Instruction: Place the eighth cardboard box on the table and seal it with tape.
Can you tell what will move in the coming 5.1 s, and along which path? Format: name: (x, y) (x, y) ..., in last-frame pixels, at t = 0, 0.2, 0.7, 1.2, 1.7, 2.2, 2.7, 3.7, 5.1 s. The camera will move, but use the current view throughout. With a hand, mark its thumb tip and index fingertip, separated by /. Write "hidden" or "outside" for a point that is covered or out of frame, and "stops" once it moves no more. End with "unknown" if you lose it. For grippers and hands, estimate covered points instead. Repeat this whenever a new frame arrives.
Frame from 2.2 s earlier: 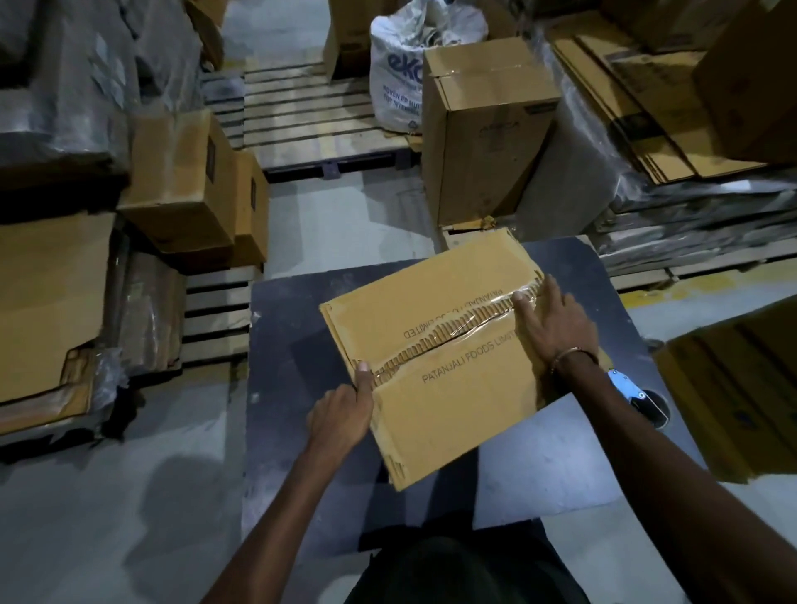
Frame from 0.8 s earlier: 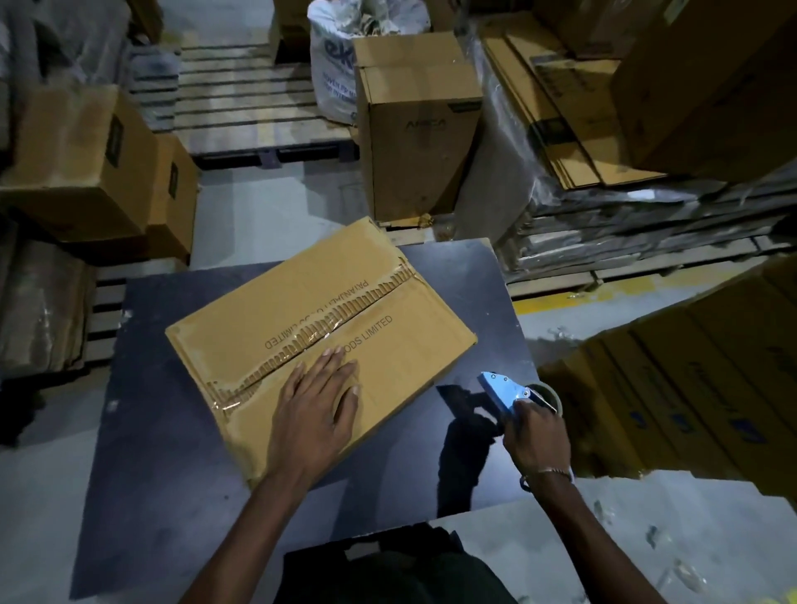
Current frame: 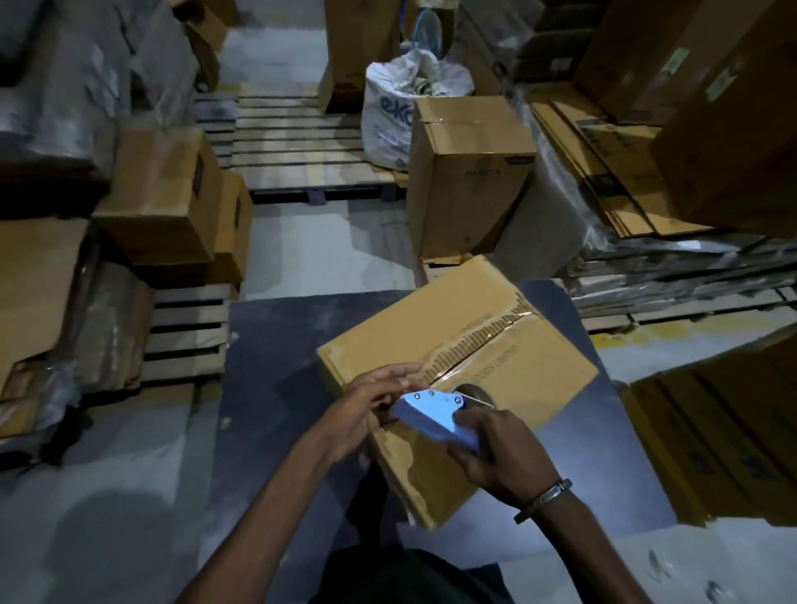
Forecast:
blue tape dispenser: (440, 415) (404, 417) (336, 405) (333, 378) (333, 373) (330, 371) (337, 392) (376, 445) (446, 557)
left hand: (407, 384)/(420, 370) (375, 391)/(384, 378) (319, 364)/(318, 343) (312, 339)/(296, 318) (325, 345)/(305, 322) (326, 344)/(324, 345) (332, 338)/(322, 343) (373, 329)/(356, 328) (428, 396)/(396, 349)
right hand: (454, 450)/(460, 442) (416, 449)/(433, 443) (341, 406)/(341, 406) (329, 373)/(343, 392) (330, 364)/(344, 385) (336, 351)/(359, 387) (337, 369)/(367, 397) (380, 417)/(403, 436) (441, 519)/(470, 552)

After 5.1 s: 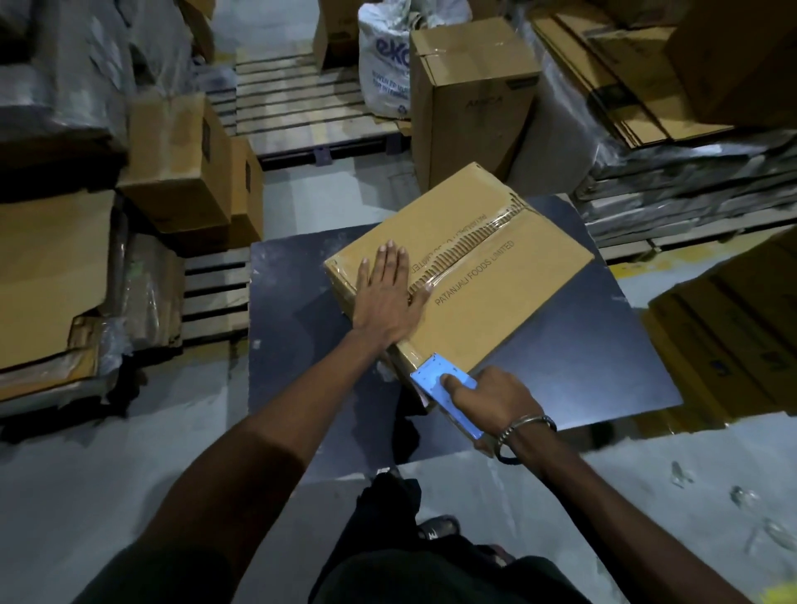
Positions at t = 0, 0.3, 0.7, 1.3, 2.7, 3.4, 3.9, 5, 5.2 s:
blue tape dispenser: (448, 394) (451, 399) (463, 410) (480, 432) (467, 423) (522, 410) (589, 383) (597, 383) (597, 383)
left hand: (431, 284)/(400, 249) (446, 305)/(421, 263) (450, 305)/(423, 267) (457, 316)/(436, 274) (458, 313)/(439, 275) (459, 313)/(440, 274) (458, 313)/(440, 274) (427, 341)/(430, 315) (426, 342)/(431, 313)
right hand: (445, 373)/(472, 399) (446, 377)/(472, 402) (460, 390)/(487, 418) (478, 411)/(505, 451) (470, 411)/(492, 443) (524, 408)/(541, 419) (598, 401)/(599, 391) (452, 374)/(441, 309) (457, 362)/(441, 303)

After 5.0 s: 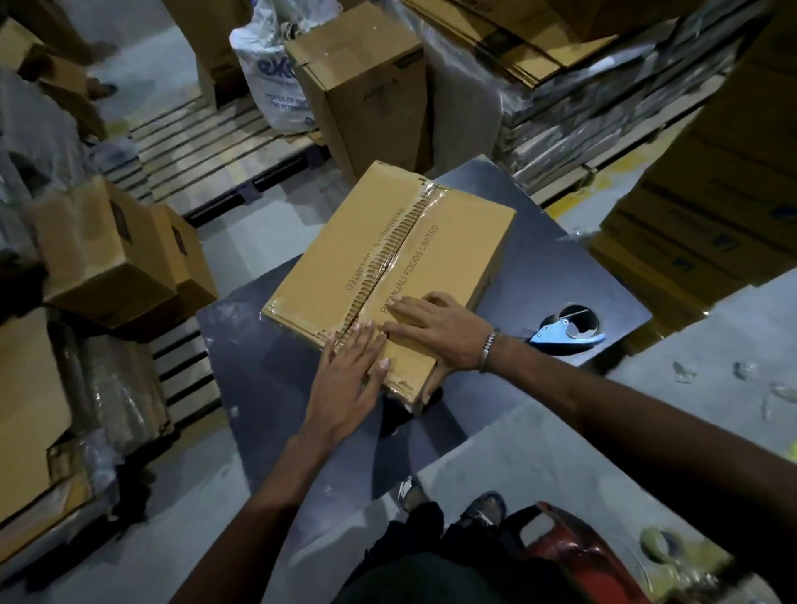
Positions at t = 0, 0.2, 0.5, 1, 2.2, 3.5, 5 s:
brown Patanjali cardboard box: (394, 270) (394, 270) (394, 270) (394, 270) (394, 270) (394, 270) (348, 242)
left hand: (383, 359)/(381, 330) (382, 360)/(380, 328) (382, 360)/(380, 330) (445, 343)/(395, 317) (359, 372)/(359, 362) (276, 295)/(287, 304) (254, 305)/(271, 321)
right hand: (423, 379)/(390, 320) (425, 364)/(388, 314) (419, 379)/(389, 319) (418, 336)/(406, 299) (454, 349)/(412, 290) (390, 293)/(407, 286) (410, 300)/(453, 310)

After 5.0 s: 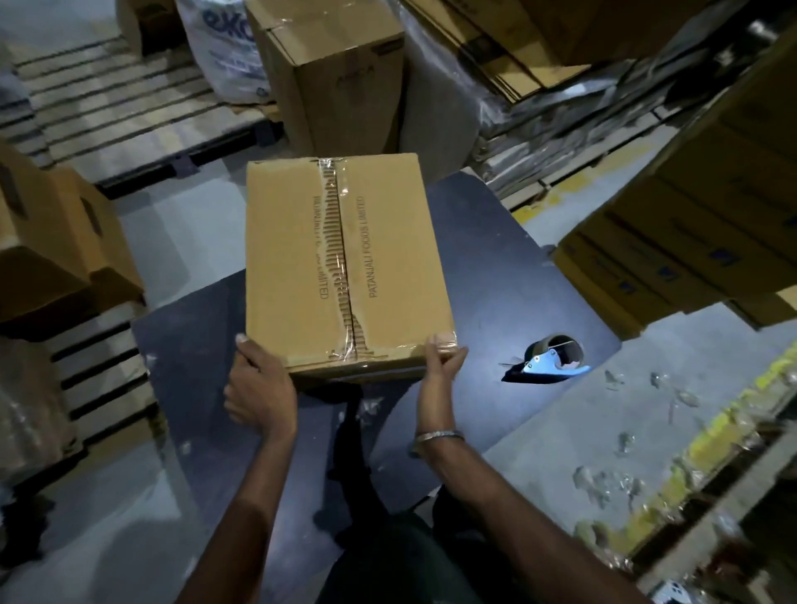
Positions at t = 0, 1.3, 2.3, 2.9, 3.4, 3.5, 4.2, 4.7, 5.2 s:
brown Patanjali cardboard box: (346, 262) (354, 274) (371, 316) (362, 323) stops
blue tape dispenser: (552, 361) (552, 361) (552, 361) (553, 360) (548, 350) (548, 329) (502, 242) (451, 209) (441, 200)
left hand: (236, 338)/(250, 350) (257, 312)/(250, 315) (370, 323)/(331, 291) (474, 288)/(445, 261) (475, 289)/(447, 263) (478, 289)/(448, 265) (468, 217)/(468, 214) (429, 170)/(409, 154) (421, 187)/(396, 174)
right hand: (421, 336)/(459, 344) (430, 327)/(471, 302) (402, 395)/(433, 332) (557, 376)/(566, 370) (564, 364)/(557, 353) (562, 345)/(557, 332) (514, 254)/(520, 258) (456, 197)/(449, 218) (441, 176)/(446, 203)

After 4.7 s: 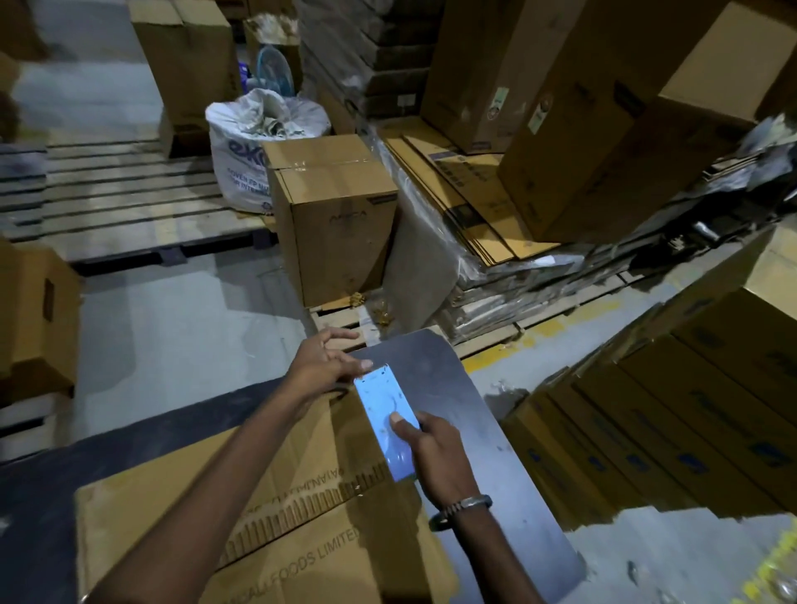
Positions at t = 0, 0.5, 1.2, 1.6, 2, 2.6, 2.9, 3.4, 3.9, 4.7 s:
blue tape dispenser: (387, 421) (381, 399) (380, 399) (383, 406) (393, 426) (398, 458) (404, 484) (406, 483) (424, 537) outside
left hand: (373, 365)/(359, 340) (369, 368)/(349, 346) (356, 404)/(366, 375) (354, 392)/(365, 372) (361, 390)/(367, 375) (358, 387)/(365, 374) (354, 389)/(363, 376) (385, 385)/(358, 383) (392, 389)/(360, 381) (412, 427)/(375, 383)
right hand: (391, 416)/(384, 431) (382, 380)/(388, 402) (388, 384)/(397, 408) (387, 390)/(399, 416) (396, 408)/(409, 436) (403, 438)/(415, 470) (411, 462)/(422, 498) (412, 467)/(421, 481) (432, 525)/(438, 540) (452, 583)/outside

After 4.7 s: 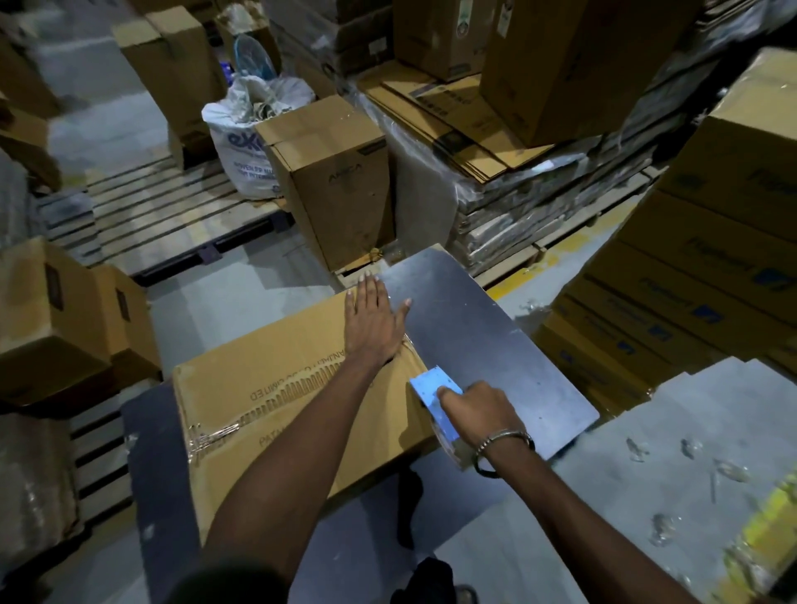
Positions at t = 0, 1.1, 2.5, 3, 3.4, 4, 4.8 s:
blue tape dispenser: (440, 403) (465, 445) (478, 481) (467, 465) (498, 443) (524, 430) (526, 439)
left hand: (405, 299)/(373, 278) (430, 338)/(389, 313) (434, 339)/(392, 315) (432, 338)/(392, 315) (430, 337)/(392, 312) (455, 422)/(416, 363) (434, 441)/(416, 384)
right hand: (445, 390)/(458, 410) (472, 426)/(486, 451) (487, 468)/(498, 486) (479, 457)/(486, 481) (503, 439)/(514, 454) (501, 460)/(513, 449) (462, 392)/(435, 404)

